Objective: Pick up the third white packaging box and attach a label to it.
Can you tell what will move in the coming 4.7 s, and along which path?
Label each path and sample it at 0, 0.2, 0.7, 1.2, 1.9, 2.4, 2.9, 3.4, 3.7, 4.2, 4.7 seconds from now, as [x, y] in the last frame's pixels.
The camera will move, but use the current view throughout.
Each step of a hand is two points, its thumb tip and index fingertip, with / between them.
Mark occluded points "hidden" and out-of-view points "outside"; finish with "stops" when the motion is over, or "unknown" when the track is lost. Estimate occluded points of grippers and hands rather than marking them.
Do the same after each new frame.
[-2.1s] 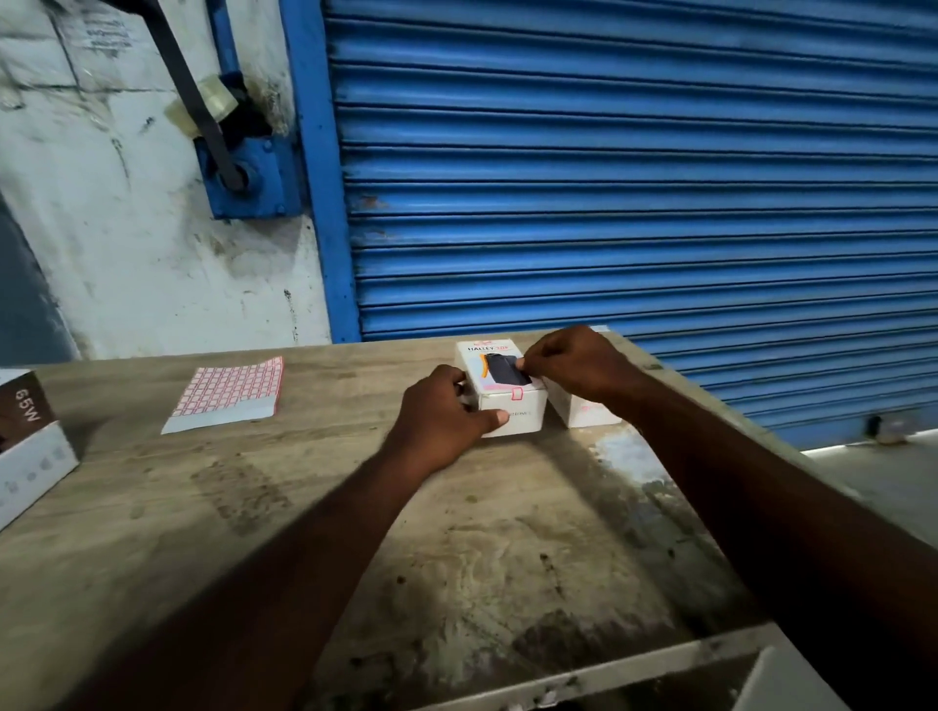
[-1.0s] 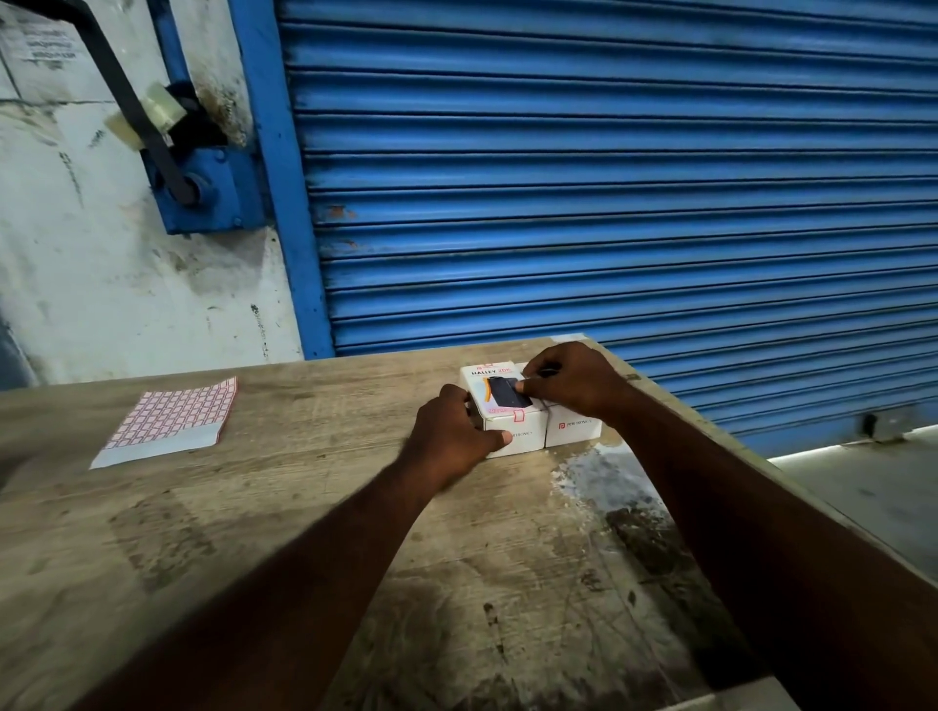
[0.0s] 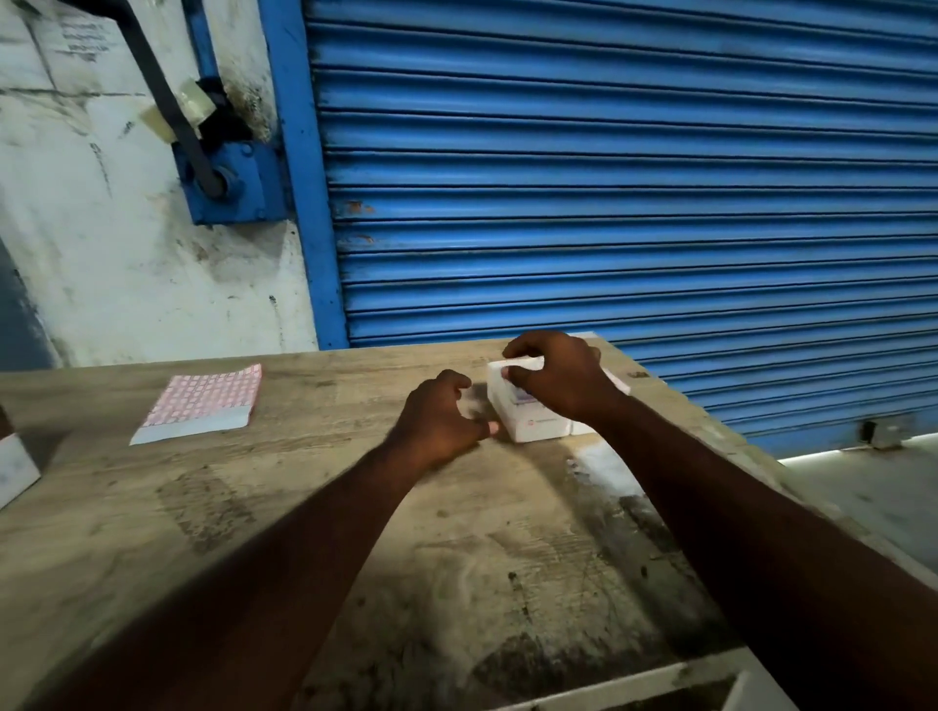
white Halley 20K power bank box: [4, 422] [4, 422] [4, 422] outside outside outside [226, 409] [261, 391] [258, 389] [255, 423] [261, 434]
left hand: [499, 424]/[468, 379] [413, 453]/[393, 407] [142, 512]/[128, 464] outside outside outside [180, 416]/[168, 399] [229, 408]/[237, 399] [231, 434]/[229, 387] [224, 403]/[213, 368] [223, 414]/[217, 362]
right hand: [503, 367]/[505, 353] [413, 398]/[415, 382] [157, 476]/[159, 462] outside outside outside [217, 433]/[233, 386] [244, 445]/[266, 394] [236, 438]/[283, 368] [247, 419]/[271, 356] [238, 406]/[250, 368]

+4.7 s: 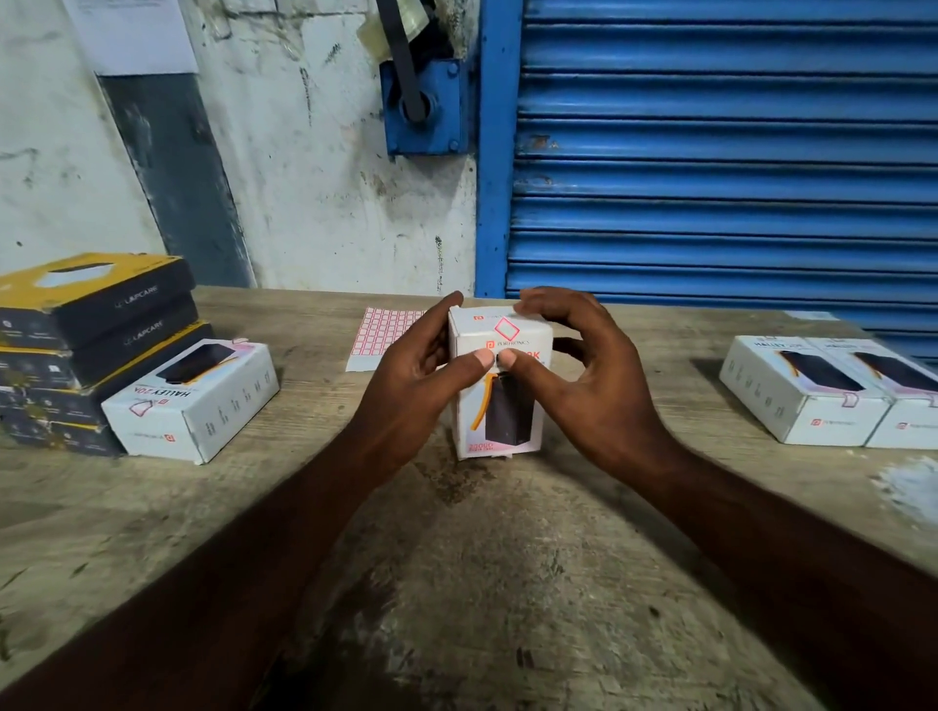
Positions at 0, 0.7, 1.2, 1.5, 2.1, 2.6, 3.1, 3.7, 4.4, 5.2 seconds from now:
left hand: [481, 356]/[460, 297] [494, 357]/[468, 303] [496, 360]/[470, 305] [495, 359]/[470, 307] [497, 359]/[474, 305] [492, 358]/[477, 309] [497, 358]/[470, 310] stops
right hand: [507, 350]/[520, 308] [511, 334]/[513, 333] [519, 333]/[515, 334] [521, 331]/[512, 330] [521, 333]/[522, 332] [519, 329]/[525, 324] [527, 316]/[529, 290] [531, 310]/[524, 301] [520, 324]/[518, 323] [528, 330]/[514, 327]

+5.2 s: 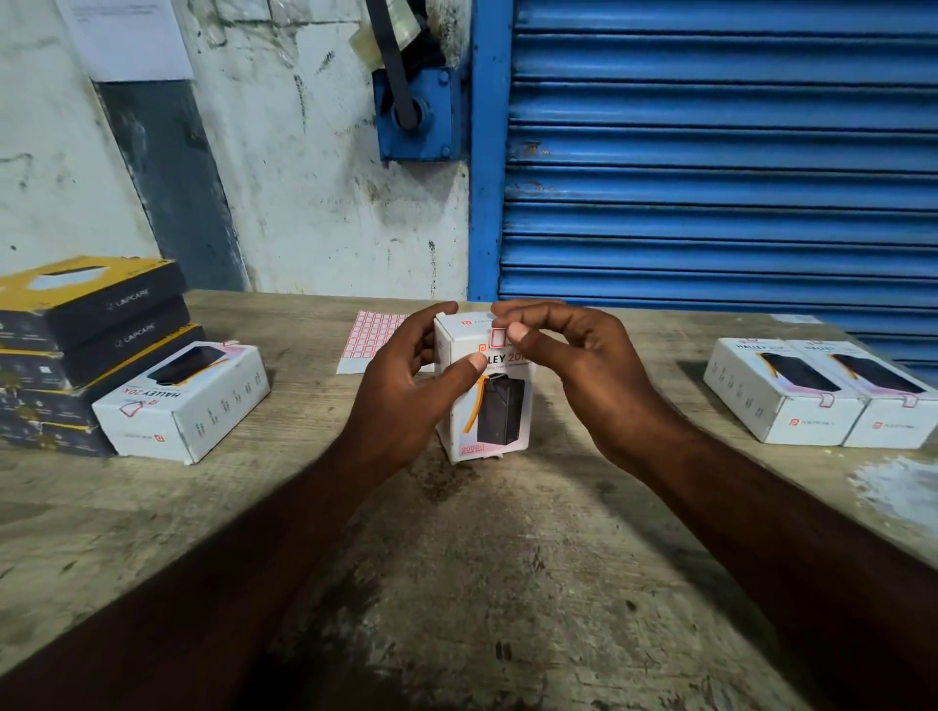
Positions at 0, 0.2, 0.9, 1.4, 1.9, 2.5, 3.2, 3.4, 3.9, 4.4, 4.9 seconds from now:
left hand: [478, 356]/[456, 307] [478, 357]/[456, 306] [475, 357]/[456, 306] [478, 359]/[457, 307] [480, 359]/[459, 308] [482, 364]/[464, 307] [482, 361]/[472, 332] [479, 361]/[471, 331] [468, 367]/[467, 331] [481, 352]/[462, 327] [479, 352]/[463, 324]
right hand: [511, 332]/[497, 328] [510, 338]/[498, 330] [497, 350]/[491, 331] [499, 347]/[494, 333] [497, 345]/[494, 334] [498, 347]/[499, 337] [497, 349]/[503, 319] [493, 346]/[496, 321] [490, 349]/[488, 331] [500, 360]/[499, 319] [502, 355]/[498, 320]

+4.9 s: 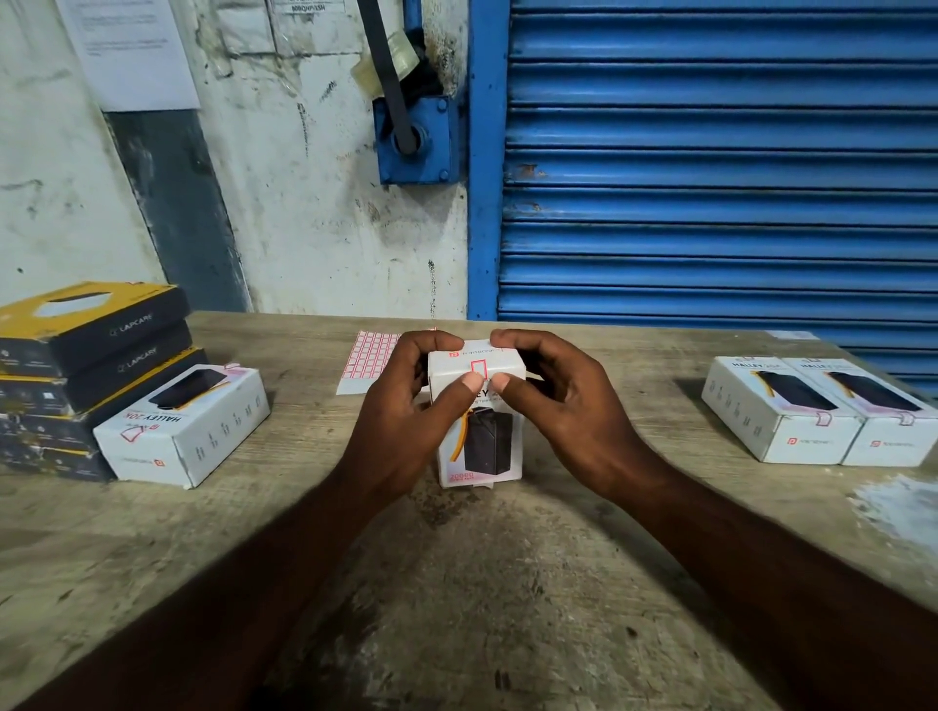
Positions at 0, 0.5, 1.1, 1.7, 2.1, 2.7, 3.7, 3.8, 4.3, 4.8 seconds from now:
white Halley 20K power bank box: [478, 415] [481, 416] [488, 412] [486, 411] [487, 412] [488, 413] [489, 404] [490, 403] [481, 374] [476, 361]
left hand: [476, 375]/[460, 347] [469, 389]/[465, 344] [481, 390]/[469, 344] [480, 393]/[469, 347] [478, 393]/[467, 348] [479, 396]/[469, 351] [479, 407]/[473, 354] [483, 407]/[474, 352] [477, 388]/[440, 312] [461, 382]/[453, 323]
right hand: [499, 378]/[495, 342] [489, 375]/[496, 346] [485, 377]/[488, 358] [494, 371]/[494, 363] [491, 373]/[492, 365] [494, 373]/[514, 337] [493, 366]/[501, 352] [517, 357]/[505, 349] [506, 366]/[505, 328] [490, 387]/[508, 321]

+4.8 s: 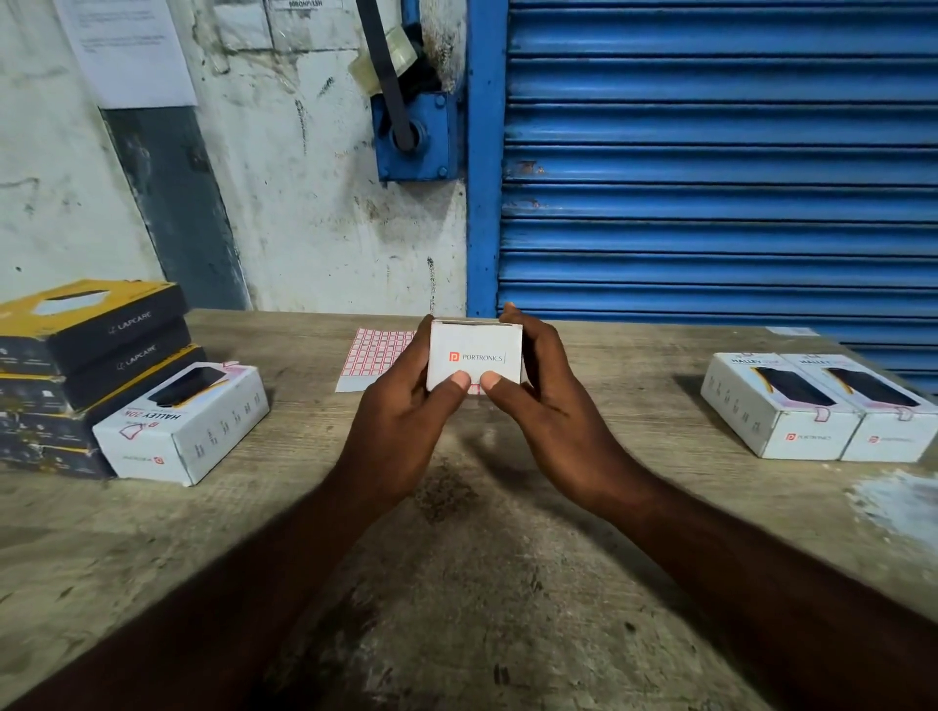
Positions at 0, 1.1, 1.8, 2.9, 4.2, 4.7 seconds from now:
white Halley 20K power bank box: [475, 358] [480, 360] [476, 361] [487, 364] [475, 385] [487, 383]
left hand: [460, 379]/[451, 320] [442, 367]/[436, 325] [455, 380]/[448, 318] [450, 360]/[437, 306] [462, 367]/[457, 321] [453, 372]/[448, 320]
right hand: [489, 384]/[507, 318] [481, 388]/[502, 316] [480, 386]/[498, 318] [486, 374]/[525, 286] [489, 383]/[492, 319] [491, 361]/[507, 319]

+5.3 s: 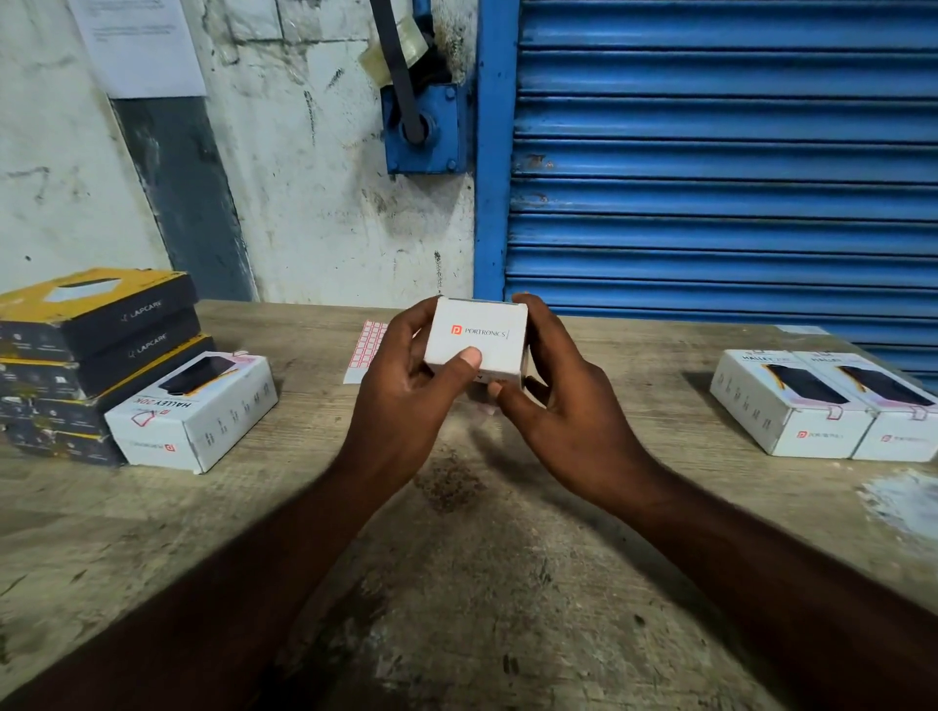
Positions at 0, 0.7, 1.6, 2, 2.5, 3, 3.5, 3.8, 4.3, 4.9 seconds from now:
white Halley 20K power bank box: [478, 342] [501, 350] [484, 367] [500, 365] [472, 342] [470, 350] [466, 358] stops
left hand: [463, 355]/[444, 303] [453, 370]/[454, 313] [471, 347]/[436, 302] [488, 374]/[468, 318] [454, 343]/[435, 318] [441, 336]/[430, 331] [453, 331]/[430, 340] [451, 336]/[431, 339] [442, 334]/[428, 339] [443, 334]/[429, 340]
right hand: [494, 386]/[512, 296] [524, 349]/[527, 303] [514, 357]/[515, 298] [539, 339]/[525, 309] [513, 367]/[515, 325] [487, 395]/[484, 365] [485, 391]/[483, 382] [492, 386]/[492, 379] [494, 384]/[483, 362] [488, 386]/[483, 380]

